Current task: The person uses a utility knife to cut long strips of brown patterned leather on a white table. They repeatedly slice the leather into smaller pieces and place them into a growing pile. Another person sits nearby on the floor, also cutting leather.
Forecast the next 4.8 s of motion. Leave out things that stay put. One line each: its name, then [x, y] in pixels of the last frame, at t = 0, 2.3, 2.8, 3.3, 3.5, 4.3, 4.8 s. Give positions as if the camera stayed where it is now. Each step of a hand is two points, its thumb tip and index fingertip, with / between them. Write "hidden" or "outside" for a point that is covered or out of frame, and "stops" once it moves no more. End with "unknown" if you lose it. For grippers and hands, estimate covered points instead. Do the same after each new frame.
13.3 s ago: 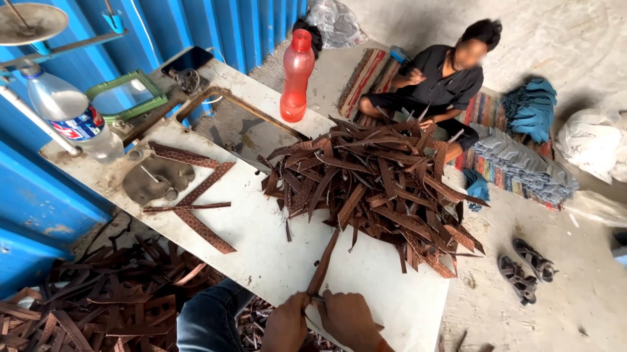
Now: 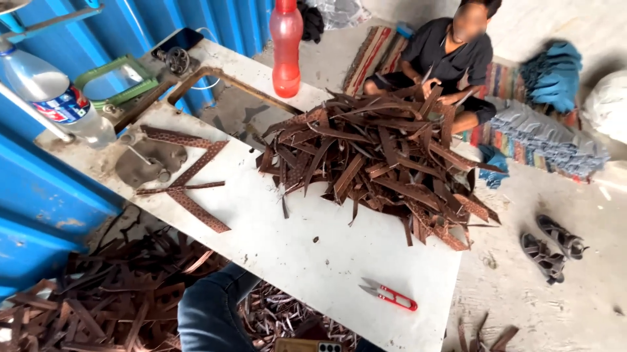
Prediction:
red-handled thread snips: [390, 294] hidden hidden hidden [354, 274] [329, 285] [328, 284]
brown leather sandal strap: hidden [320, 228] [318, 246] [321, 252] [319, 250] [323, 254] [325, 252]

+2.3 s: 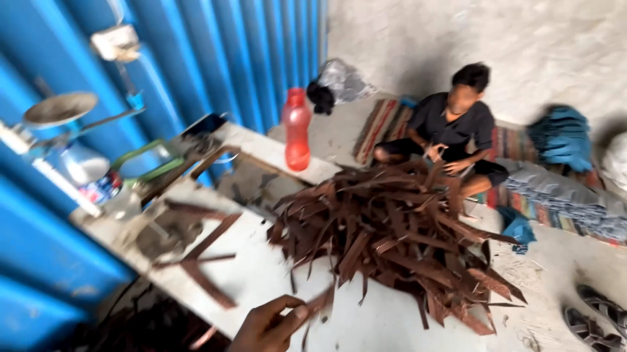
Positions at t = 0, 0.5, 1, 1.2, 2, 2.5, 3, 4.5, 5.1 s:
red-handled thread snips: hidden hidden hidden [358, 349] outside outside outside outside outside
brown leather sandal strap: [318, 303] [320, 317] [322, 325] [320, 323] [325, 327] [327, 325] [324, 319] stops
left hand: [300, 309]/[301, 315] [313, 341]/[315, 351] outside outside outside outside outside outside outside

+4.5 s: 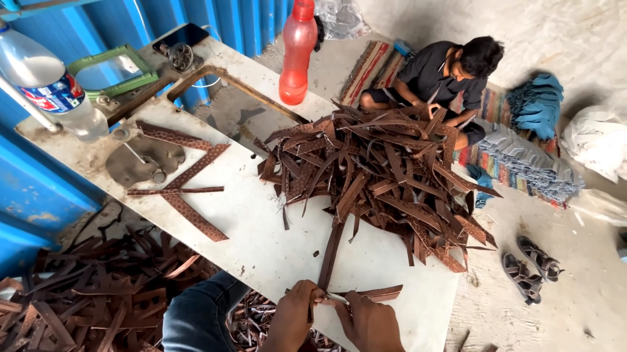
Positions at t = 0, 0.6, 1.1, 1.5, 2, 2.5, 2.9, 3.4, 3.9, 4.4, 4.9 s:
brown leather sandal strap: [328, 264] [329, 265] [339, 271] [338, 271] [340, 272] [333, 270] [334, 267] [335, 271] [341, 277] [340, 276] [333, 267]
left hand: [314, 302]/[315, 293] [323, 309]/[322, 302] [314, 308]/[316, 298] [318, 309]/[319, 300] [312, 296]/[313, 295] [308, 293]/[311, 297] [312, 307]/[312, 297] [308, 303]/[307, 294] [314, 317]/[308, 297] [313, 315]/[310, 297] [305, 293]/[305, 295]
right hand: [338, 303]/[350, 300] [335, 301]/[351, 302] [340, 307]/[354, 312] [336, 306]/[353, 307] [334, 307]/[353, 311] [335, 309]/[349, 311] [329, 304]/[348, 305] [334, 305]/[348, 311] [329, 308]/[349, 312] [333, 309]/[350, 315] [330, 308]/[344, 312]

